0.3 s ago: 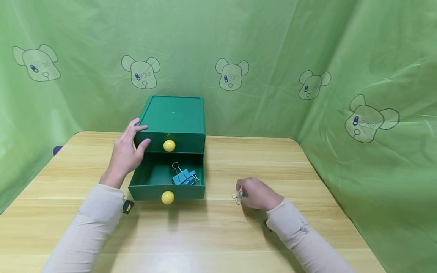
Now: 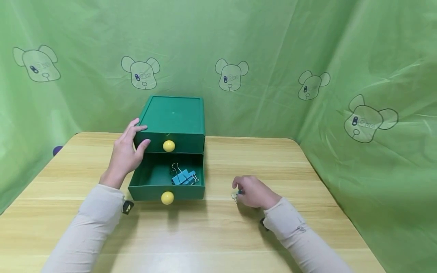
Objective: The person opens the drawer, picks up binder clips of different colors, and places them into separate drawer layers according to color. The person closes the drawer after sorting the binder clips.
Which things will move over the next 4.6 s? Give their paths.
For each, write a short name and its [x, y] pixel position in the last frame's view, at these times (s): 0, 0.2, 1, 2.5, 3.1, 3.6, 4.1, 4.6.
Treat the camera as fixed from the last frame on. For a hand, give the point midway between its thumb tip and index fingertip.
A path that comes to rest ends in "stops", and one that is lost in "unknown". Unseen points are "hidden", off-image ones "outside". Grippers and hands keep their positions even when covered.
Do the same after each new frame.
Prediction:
small blue binder clip: [240, 193] [237, 190] [231, 183] [217, 169] [214, 165] [209, 164] [204, 162] [200, 161]
right hand: [246, 191] [244, 189] [238, 181] [224, 168] [221, 165] [216, 164] [210, 163] [208, 162]

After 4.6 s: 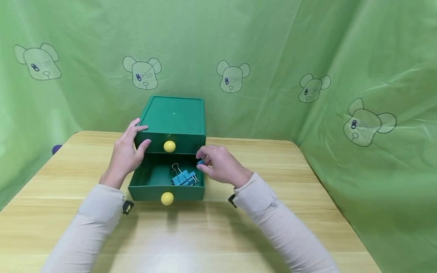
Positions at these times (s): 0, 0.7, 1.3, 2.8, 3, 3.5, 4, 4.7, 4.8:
small blue binder clip: [201, 162] [199, 182] [199, 182] hidden hidden hidden hidden hidden hidden
green middle drawer with yellow knob: [167, 181] [167, 181] [169, 180] [173, 161] stops
left hand: [160, 132] [160, 133] [153, 166] [154, 158] [154, 158] [159, 137] [172, 137] stops
right hand: [208, 163] [214, 152] [215, 164] [213, 157] [213, 157] [200, 166] [183, 182] [183, 193] [182, 197]

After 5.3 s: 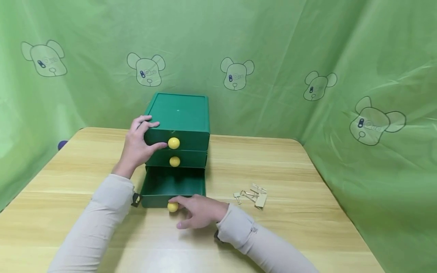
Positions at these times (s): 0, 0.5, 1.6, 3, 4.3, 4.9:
right hand: [184, 212] [184, 214] [194, 207] [256, 187] [274, 187] [275, 188]

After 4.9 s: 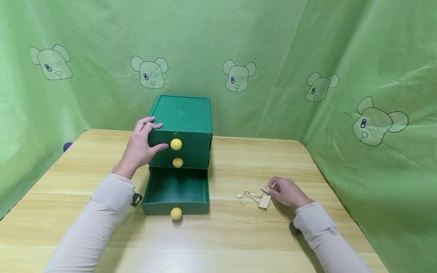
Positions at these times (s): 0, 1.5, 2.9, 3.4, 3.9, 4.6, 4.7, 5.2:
bunch of small pale yellow binder clips: [266, 189] [263, 178] [242, 178] [233, 177] [224, 176] [212, 177] [210, 177] [205, 178]
right hand: [278, 189] [275, 181] [254, 181] [245, 180] [236, 179] [226, 180] [225, 180] [219, 180]

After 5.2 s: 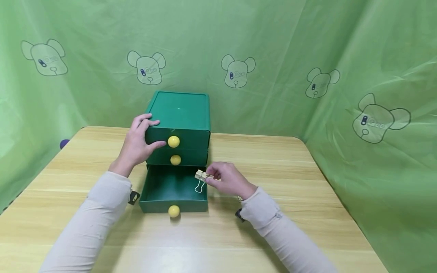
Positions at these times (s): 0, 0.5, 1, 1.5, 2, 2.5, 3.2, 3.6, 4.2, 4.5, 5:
bunch of small pale yellow binder clips: [203, 176] [198, 177] [194, 179] [194, 194] stops
large pale yellow binder clip: hidden hidden hidden hidden hidden hidden [262, 201] [263, 199] [260, 193] [257, 190] [252, 186]
right hand: [217, 178] [212, 179] [209, 181] [215, 180] [237, 181] [257, 186] [268, 198] [269, 198] [266, 191] [264, 189] [259, 185]

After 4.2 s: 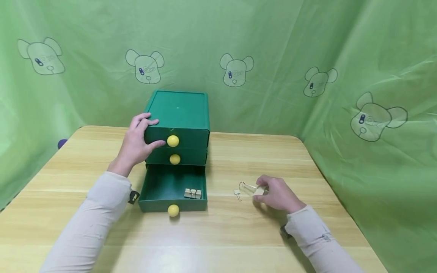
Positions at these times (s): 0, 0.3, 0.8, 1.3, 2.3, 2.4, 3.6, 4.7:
large pale yellow binder clip: [259, 192] [256, 189] [251, 185] [245, 182] [232, 178] [232, 178] [216, 177] [202, 178]
right hand: [265, 190] [263, 188] [258, 184] [252, 181] [239, 177] [238, 177] [223, 177] [210, 178]

